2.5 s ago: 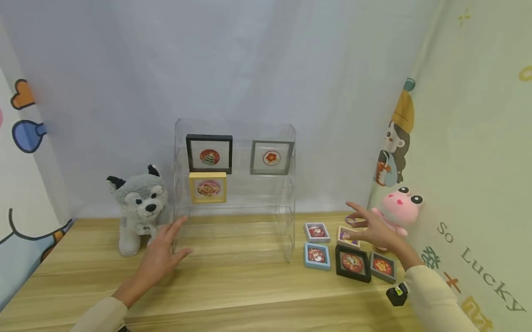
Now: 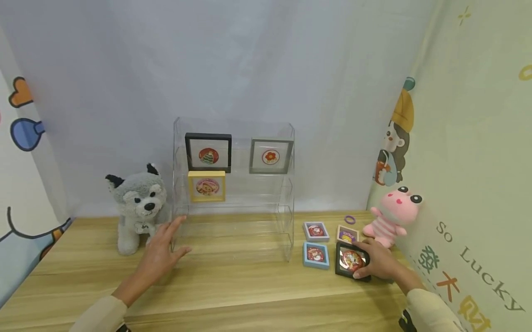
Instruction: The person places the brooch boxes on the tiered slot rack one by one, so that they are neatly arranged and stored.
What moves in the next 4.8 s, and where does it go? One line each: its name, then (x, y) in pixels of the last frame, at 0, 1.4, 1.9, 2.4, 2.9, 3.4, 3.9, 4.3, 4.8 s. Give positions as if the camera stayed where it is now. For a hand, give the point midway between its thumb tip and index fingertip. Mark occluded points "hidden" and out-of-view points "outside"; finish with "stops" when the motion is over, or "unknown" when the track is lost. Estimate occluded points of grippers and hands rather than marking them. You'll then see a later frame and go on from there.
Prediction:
black brooch box: (352, 261) (352, 258) (351, 258) (352, 253) (348, 232) (340, 209) (324, 194) (296, 181) (272, 171)
right hand: (345, 254) (346, 249) (346, 248) (347, 242) (345, 223) (339, 202) (323, 187) (297, 175) (272, 166)

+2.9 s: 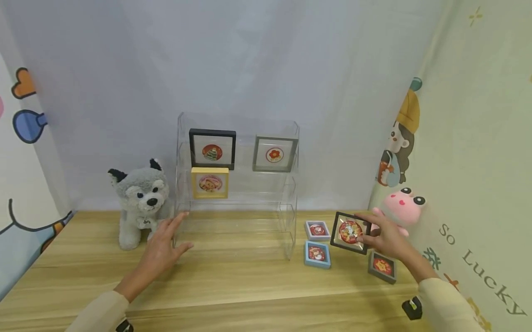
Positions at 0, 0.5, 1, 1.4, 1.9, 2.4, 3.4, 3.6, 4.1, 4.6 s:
black brooch box: (351, 232) (344, 209) (328, 194) (301, 180) (276, 169) (270, 168) (266, 181) stops
right hand: (348, 223) (342, 202) (327, 187) (300, 174) (276, 164) (269, 164) (264, 173) (266, 173) (269, 174) (271, 173)

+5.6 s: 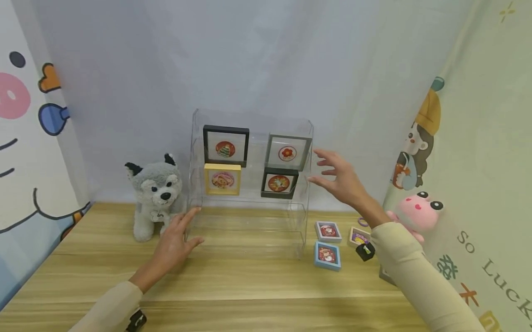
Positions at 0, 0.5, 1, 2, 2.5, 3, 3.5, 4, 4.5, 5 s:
light blue brooch box: (327, 255) (327, 255) (327, 255) (327, 255) (328, 255) (329, 255) (327, 254) (330, 250) (330, 234) (303, 219)
right hand: (305, 165) (326, 183) (328, 223) (324, 247) (323, 249) (324, 251) (323, 248) (326, 244) (327, 227) (303, 213)

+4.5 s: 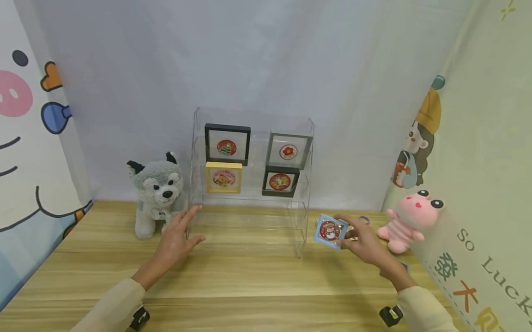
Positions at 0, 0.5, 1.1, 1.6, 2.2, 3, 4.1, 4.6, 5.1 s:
light blue brooch box: (331, 231) (304, 217) (265, 203) (241, 205) (226, 207) (223, 211) stops
right hand: (328, 225) (304, 211) (266, 198) (242, 200) (229, 201) (227, 205) (282, 173) (320, 183) (321, 218)

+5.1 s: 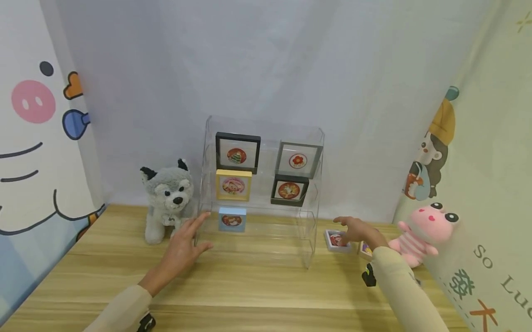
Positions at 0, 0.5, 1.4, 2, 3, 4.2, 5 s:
pale lavender brooch box: (338, 241) (338, 240) (338, 237) (339, 235) (340, 229) (351, 210) (323, 199)
right hand: (330, 228) (330, 234) (330, 233) (331, 232) (333, 224) (345, 205) (318, 196)

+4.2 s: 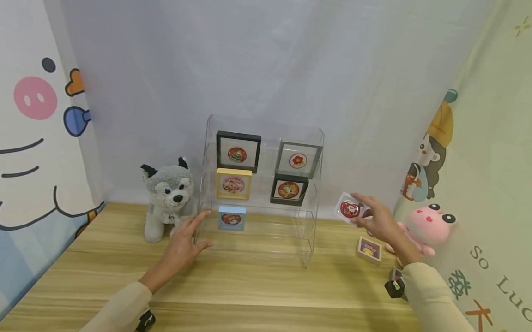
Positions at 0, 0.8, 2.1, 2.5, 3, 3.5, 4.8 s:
pale lavender brooch box: (350, 209) (323, 198) (282, 219) stops
right hand: (343, 205) (317, 195) (278, 213) (278, 214) (280, 214) (281, 215) (319, 193)

